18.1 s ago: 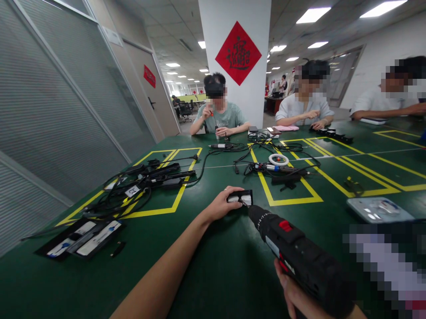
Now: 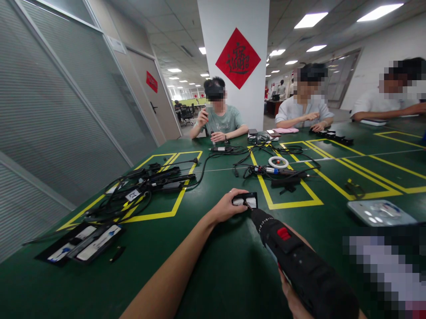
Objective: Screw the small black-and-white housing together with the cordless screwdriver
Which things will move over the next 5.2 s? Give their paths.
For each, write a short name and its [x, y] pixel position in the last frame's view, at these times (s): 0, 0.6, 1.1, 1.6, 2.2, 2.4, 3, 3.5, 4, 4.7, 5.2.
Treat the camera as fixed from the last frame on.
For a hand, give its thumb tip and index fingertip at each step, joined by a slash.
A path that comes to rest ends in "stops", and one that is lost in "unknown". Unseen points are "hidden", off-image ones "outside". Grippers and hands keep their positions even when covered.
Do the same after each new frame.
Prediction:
black and red cordless screwdriver: hidden [301, 270] [271, 292] [262, 287] stops
left hand: [246, 208]/[249, 194] [246, 208]/[248, 193] [243, 204]/[246, 194] [242, 201]/[245, 199] [243, 214]/[246, 199] [248, 213]/[249, 205] [248, 211]/[247, 205] [250, 205]/[250, 198] [249, 205]/[248, 196] [252, 209]/[250, 196] [253, 208]/[252, 198]

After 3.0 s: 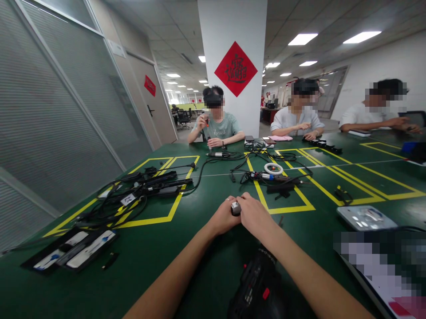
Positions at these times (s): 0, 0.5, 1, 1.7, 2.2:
left hand: [245, 216]/[244, 209] [247, 210]/[247, 203] [246, 210]/[245, 201] [249, 214]/[247, 201] [250, 213]/[249, 203]
right hand: [241, 208]/[238, 205] [243, 205]/[241, 200] [241, 201]/[239, 193] [249, 200]/[249, 199] [247, 203]/[250, 204]

